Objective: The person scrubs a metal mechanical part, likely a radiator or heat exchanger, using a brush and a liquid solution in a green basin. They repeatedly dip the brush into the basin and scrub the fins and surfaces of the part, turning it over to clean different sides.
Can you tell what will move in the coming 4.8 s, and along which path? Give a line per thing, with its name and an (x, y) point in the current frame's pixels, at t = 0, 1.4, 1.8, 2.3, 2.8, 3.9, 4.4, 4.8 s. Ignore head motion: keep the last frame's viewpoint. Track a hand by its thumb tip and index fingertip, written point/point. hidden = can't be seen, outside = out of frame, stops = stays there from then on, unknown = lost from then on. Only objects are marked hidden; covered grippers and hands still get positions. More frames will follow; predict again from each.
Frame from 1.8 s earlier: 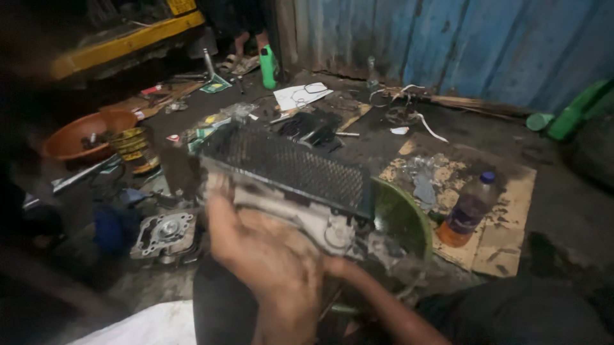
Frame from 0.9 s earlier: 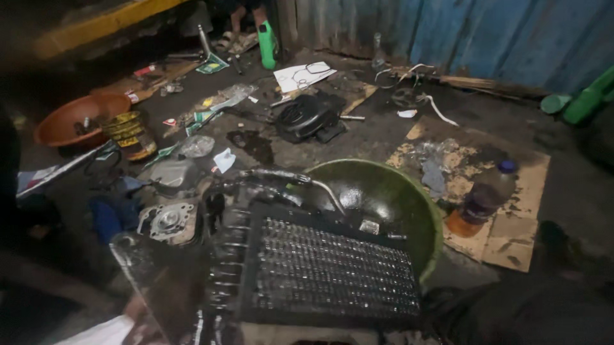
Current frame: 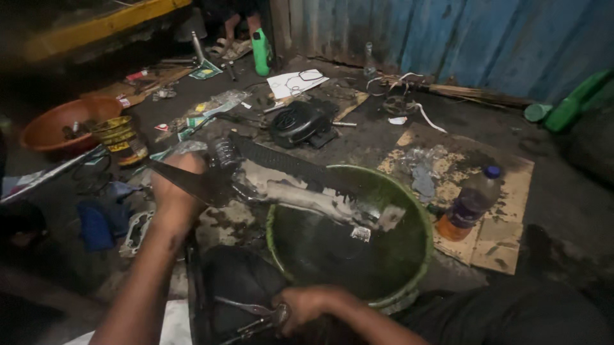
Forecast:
black finned metal radiator with pipes: (283, 182) (249, 211) (219, 210) (264, 187) (297, 166) (293, 164) (291, 164) (277, 161)
dark-handled cleaning brush: hidden hidden (343, 213) (356, 242) (420, 139) (382, 180) (341, 194) (363, 186)
left hand: (206, 173)/(199, 175) (166, 181)/(160, 183) (170, 186)/(165, 188) (187, 177)/(184, 175) (238, 171)/(220, 170) (240, 172)/(224, 169) (230, 171)/(227, 170) (226, 181)/(217, 177)
right hand: (285, 336)/(279, 317) (331, 231)/(330, 224) (339, 218)/(340, 214) (355, 231)/(362, 223) (390, 146)/(395, 132) (361, 188)/(366, 170) (354, 222)/(338, 202) (347, 192)/(349, 179)

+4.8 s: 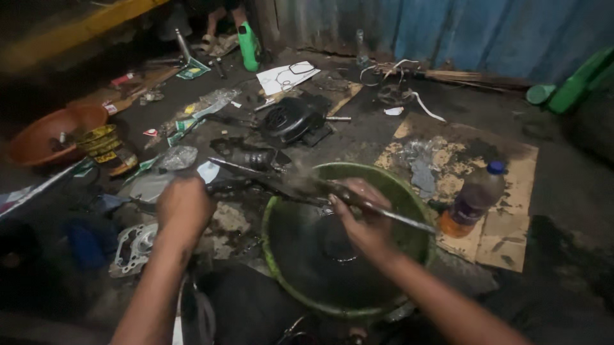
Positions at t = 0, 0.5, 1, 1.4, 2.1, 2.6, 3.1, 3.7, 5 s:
black finned metal radiator with pipes: (264, 172) (254, 173) (266, 178) (239, 178) (223, 181) (218, 183) (224, 203) (277, 203) (290, 208)
dark-handled cleaning brush: (355, 199) (354, 191) (380, 185) (349, 212) (380, 186) (347, 233) (338, 232) (317, 221) (308, 236)
left hand: (210, 198)/(199, 194) (208, 197)/(188, 198) (201, 200)/(192, 201) (192, 209)/(169, 210) (182, 214)/(162, 213) (176, 219)/(155, 222) (172, 231)/(169, 230) (226, 208)/(222, 207) (250, 218)/(248, 217)
right hand: (338, 206)/(339, 192) (337, 190)/(344, 186) (362, 190)/(365, 181) (354, 208)/(356, 198) (373, 192)/(377, 188) (346, 234)/(349, 225) (331, 233)/(332, 225) (325, 226)/(309, 216) (326, 260)/(308, 232)

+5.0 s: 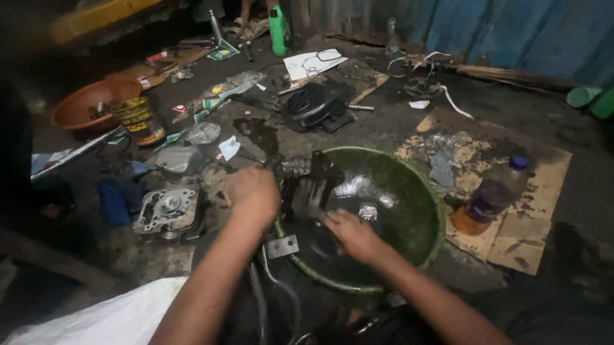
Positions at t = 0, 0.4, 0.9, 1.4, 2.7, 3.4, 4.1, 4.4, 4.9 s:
black finned metal radiator with pipes: (302, 184) (302, 186) (287, 191) (285, 186) (290, 195) (308, 186) (300, 187) (304, 185) (299, 182)
dark-handled cleaning brush: (319, 213) (320, 216) (361, 200) (349, 221) (360, 206) (324, 208) (317, 244) (314, 214) (311, 221)
left hand: (264, 190)/(262, 189) (263, 192)/(263, 190) (238, 193)/(236, 196) (226, 195)/(226, 198) (248, 191)/(243, 192) (270, 189)/(267, 189) (260, 189)/(258, 191) (263, 190)/(261, 192) (257, 189)/(255, 191)
right hand: (334, 237)/(319, 209) (321, 224)/(318, 203) (351, 209)/(350, 197) (341, 232)/(339, 223) (348, 219)/(348, 212) (324, 217)/(327, 204) (310, 234)/(304, 215) (315, 227)/(312, 206) (328, 231)/(308, 211)

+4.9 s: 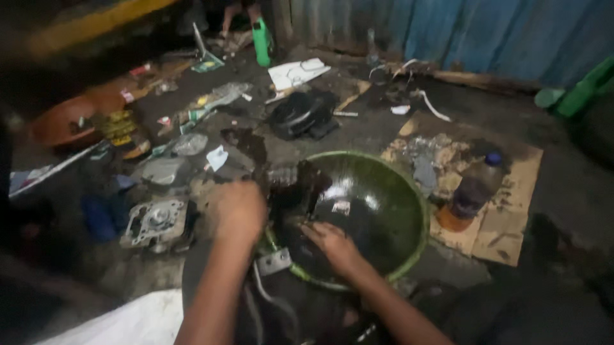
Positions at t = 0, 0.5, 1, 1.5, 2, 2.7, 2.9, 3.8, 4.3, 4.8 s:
black finned metal radiator with pipes: (291, 190) (288, 193) (288, 193) (291, 194) (288, 196) (278, 194) (289, 193) (300, 187) (315, 162) (299, 220)
dark-handled cleaning brush: (303, 228) (310, 215) (318, 221) (309, 222) (316, 245) (324, 233) (283, 226) (332, 228) (431, 189) (357, 206)
left hand: (250, 197)/(248, 199) (245, 203)/(243, 206) (247, 204)/(246, 208) (248, 204)/(244, 206) (242, 200)/(241, 205) (234, 205)/(233, 207) (240, 207)/(240, 209) (253, 204)/(254, 206) (249, 184)/(241, 164) (229, 181)/(225, 172)
right hand: (320, 237)/(300, 218) (316, 228)/(311, 207) (318, 226)/(309, 208) (328, 242)/(313, 222) (321, 251)/(316, 225) (321, 238)/(323, 216) (303, 241)/(297, 219) (328, 217)/(328, 211) (403, 210)/(406, 202) (349, 211)/(353, 211)

